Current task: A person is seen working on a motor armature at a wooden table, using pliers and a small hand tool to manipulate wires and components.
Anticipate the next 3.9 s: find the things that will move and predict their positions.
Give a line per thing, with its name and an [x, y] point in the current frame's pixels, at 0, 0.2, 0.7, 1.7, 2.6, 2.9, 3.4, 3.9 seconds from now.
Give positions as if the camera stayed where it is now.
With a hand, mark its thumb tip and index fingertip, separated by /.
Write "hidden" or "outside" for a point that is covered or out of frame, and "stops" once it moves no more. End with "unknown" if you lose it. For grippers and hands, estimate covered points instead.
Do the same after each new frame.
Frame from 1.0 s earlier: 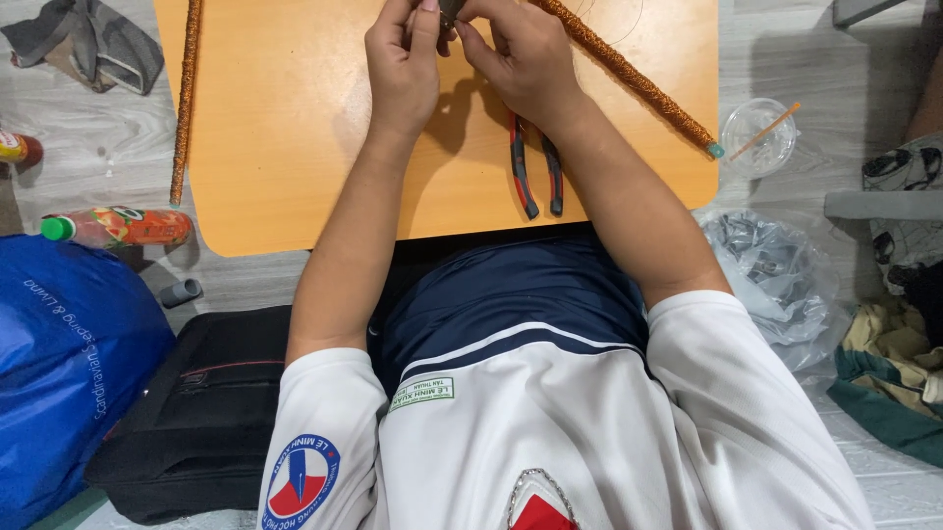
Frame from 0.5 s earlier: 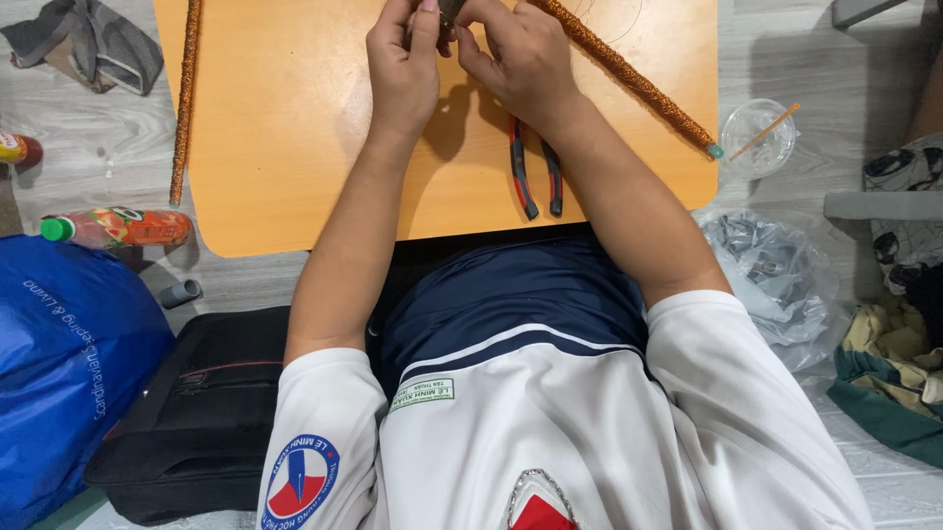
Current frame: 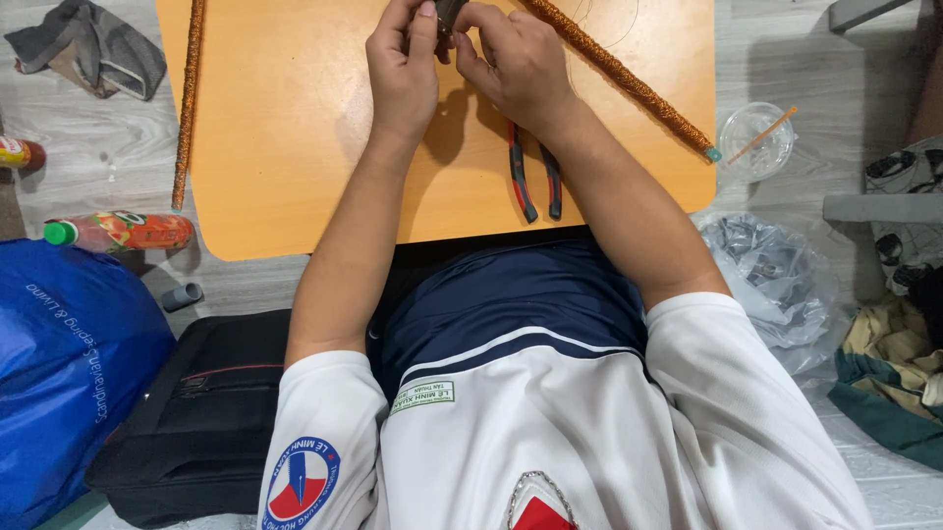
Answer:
dark cylindrical motor armature: [446, 12] [445, 11] [426, 11] [433, 15] [437, 15] stops
left hand: [428, 6]/[448, 0] [423, 2]/outside outside [413, 3]/outside [419, 1]/outside [418, 1]/outside outside [422, 1]/outside

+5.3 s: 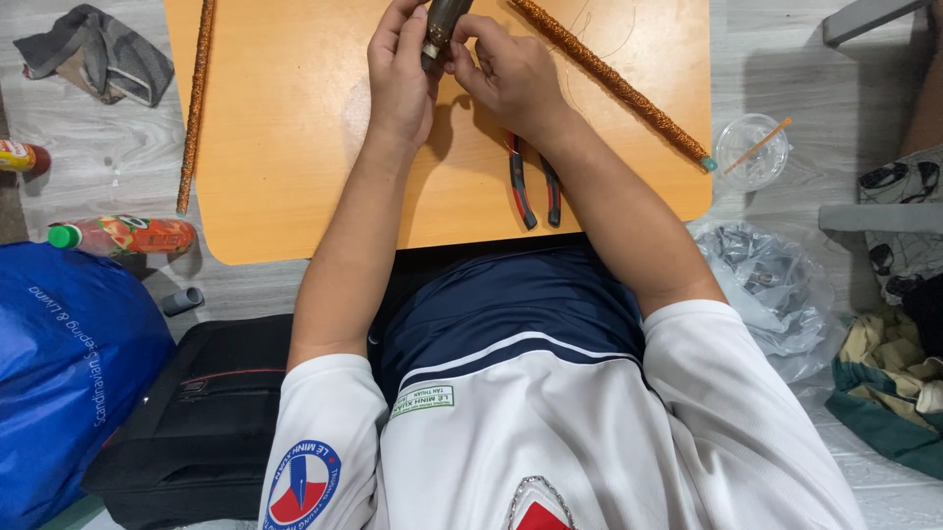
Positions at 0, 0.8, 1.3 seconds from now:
left hand: [423, 12]/outside [419, 9]/[430, 15] [425, 12]/[424, 15]
right hand: [458, 49]/[460, 45] [467, 49]/[439, 29] [467, 47]/[439, 26]

